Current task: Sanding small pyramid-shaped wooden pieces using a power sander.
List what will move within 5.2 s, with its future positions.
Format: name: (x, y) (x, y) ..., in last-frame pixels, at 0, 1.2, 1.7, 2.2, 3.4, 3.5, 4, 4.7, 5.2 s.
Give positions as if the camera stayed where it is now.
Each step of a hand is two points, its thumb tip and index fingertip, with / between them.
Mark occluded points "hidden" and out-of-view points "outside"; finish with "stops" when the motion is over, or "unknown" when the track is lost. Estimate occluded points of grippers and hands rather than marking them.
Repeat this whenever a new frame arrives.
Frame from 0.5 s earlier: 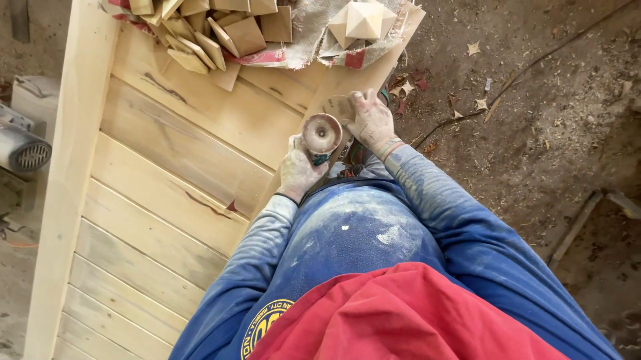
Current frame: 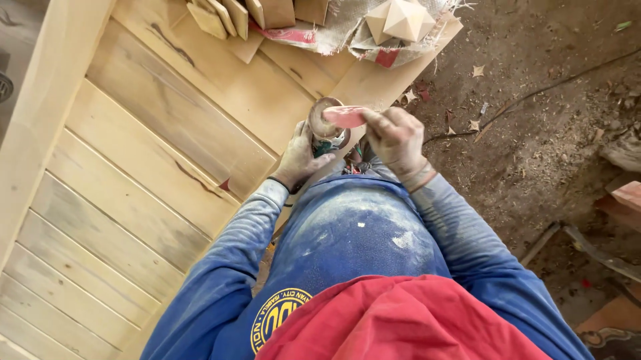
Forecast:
teal handheld power sander: (324, 140) (324, 146) (323, 155) (324, 159) (330, 163) (330, 165) (328, 163) (324, 166) (335, 160)
dark red sanding disc: (346, 116) (337, 124) (333, 127) (339, 130) (342, 129) (340, 130) (335, 130) (340, 131) (342, 130)
left hand: (332, 158)/(315, 118) (325, 146)/(319, 112) (325, 127)/(321, 104) (329, 130)/(328, 111) (337, 132)/(330, 118) (337, 135)/(337, 116) (332, 133)/(329, 121) (336, 134)/(335, 118) (337, 133)/(330, 123)
right hand: (368, 118)/(368, 109) (342, 125)/(357, 115) (338, 130)/(352, 120) (342, 131)/(353, 119) (345, 133)/(350, 121) (344, 135)/(349, 122) (343, 137)/(343, 118) (342, 135)/(350, 123) (348, 133)/(354, 125)

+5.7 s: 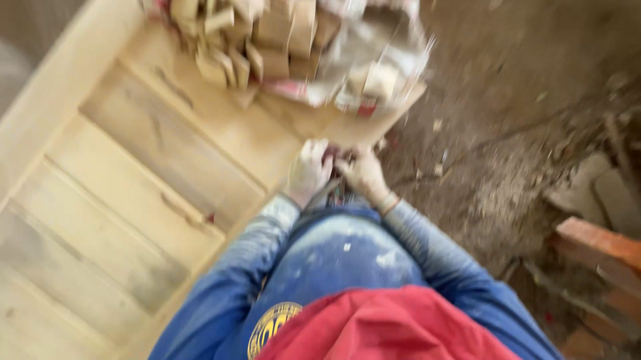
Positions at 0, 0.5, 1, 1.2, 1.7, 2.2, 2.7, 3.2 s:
teal handheld power sander: (327, 184) (324, 181) (323, 181) (322, 180) (323, 179) (332, 163) stops
dark red sanding disc: (334, 158) (334, 159) (333, 157) (335, 156) (334, 156) (348, 167) (349, 165) (350, 162)
left hand: (331, 160)/(328, 146) (330, 155)/(323, 146) (330, 152)/(325, 144) (330, 152)/(325, 142) (332, 152)/(327, 144) (337, 182)/(332, 155) (334, 176)/(330, 152) (338, 172)/(329, 148)
right hand: (338, 165)/(345, 156) (351, 156)/(352, 140) (336, 159)/(337, 144) (333, 157)/(344, 134) (338, 165)/(336, 157) (350, 173)/(353, 168) (352, 175)/(358, 176) (354, 169)/(358, 170)

